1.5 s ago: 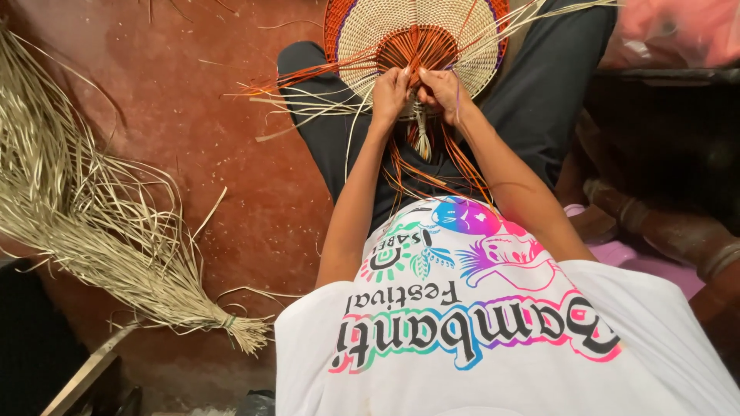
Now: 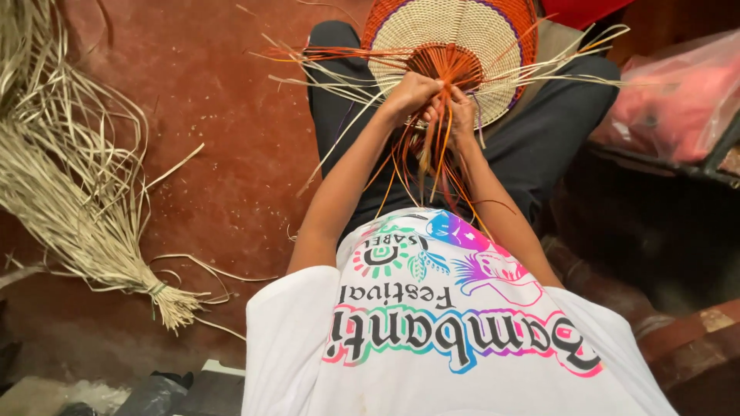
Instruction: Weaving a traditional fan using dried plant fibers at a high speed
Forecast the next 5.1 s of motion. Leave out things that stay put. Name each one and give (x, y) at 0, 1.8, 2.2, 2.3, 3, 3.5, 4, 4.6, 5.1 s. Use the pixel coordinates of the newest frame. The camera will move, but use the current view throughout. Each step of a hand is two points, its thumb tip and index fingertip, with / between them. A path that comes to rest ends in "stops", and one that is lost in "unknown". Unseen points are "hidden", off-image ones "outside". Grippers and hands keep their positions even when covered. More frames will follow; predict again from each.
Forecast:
left hand: (440, 84)/(441, 102) (475, 78)/(471, 69) (436, 36)/(419, 22) (427, 57)/(408, 40) (391, 16)/(371, 7) (415, 34)/(404, 25) (414, 53)/(398, 38) (415, 49)/(401, 44) (412, 45)/(401, 44)
right hand: (443, 86)/(440, 84) (444, 95)/(445, 98) (445, 80)/(442, 89) (445, 79)/(441, 86) (444, 79)/(442, 88) (439, 76)/(437, 82) stops

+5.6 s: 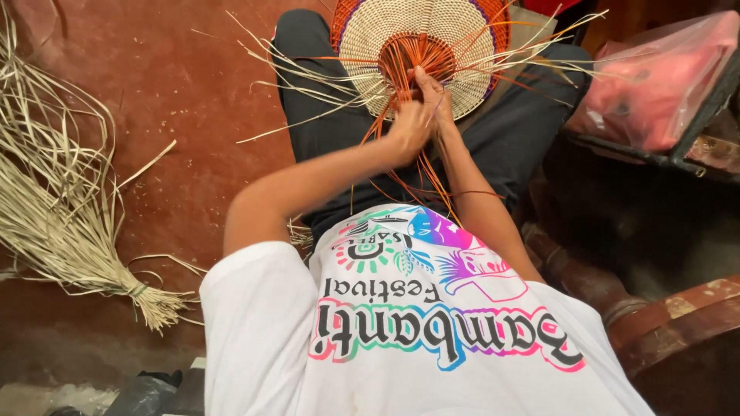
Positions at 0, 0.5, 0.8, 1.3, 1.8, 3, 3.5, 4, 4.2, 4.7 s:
left hand: (416, 119)/(412, 122) (446, 168)/(439, 171) (423, 119)/(398, 103) (334, 141)/(322, 169) (415, 103)/(402, 86) (417, 93)/(410, 105) (406, 94)/(409, 104) (402, 93)/(410, 98) (404, 91)/(408, 89) (403, 93)/(406, 98)
right hand: (421, 71)/(409, 77) (410, 97)/(421, 77) (415, 99)/(417, 86) (417, 98)/(413, 85) (424, 95)/(421, 92) (421, 93)/(417, 93) (439, 76)/(437, 78) (427, 66)/(421, 65) (427, 68)/(425, 65) (431, 62)/(434, 62)

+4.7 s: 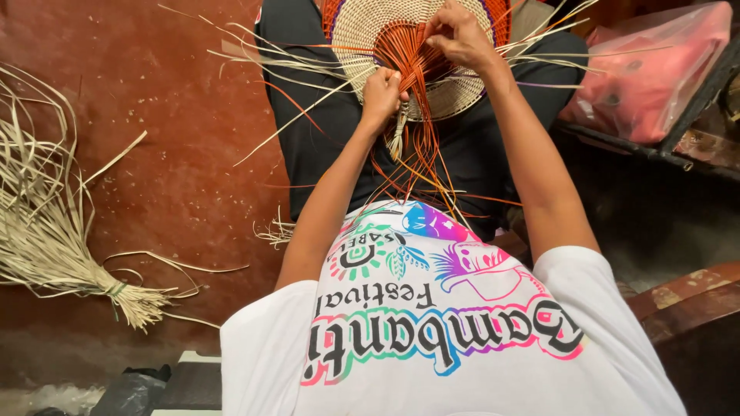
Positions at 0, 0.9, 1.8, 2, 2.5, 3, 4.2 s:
left hand: (397, 77)/(400, 82) (403, 79)/(406, 68) (401, 75)/(406, 74) (399, 73)/(404, 77) (401, 75)/(403, 76) (415, 81)/(415, 90) (420, 85)/(418, 96)
right hand: (426, 42)/(429, 41) (421, 44)/(424, 40) (431, 45)/(431, 46) (432, 49)/(426, 53) (438, 57)/(432, 57) (432, 86)/(432, 86) (427, 105)/(431, 107)

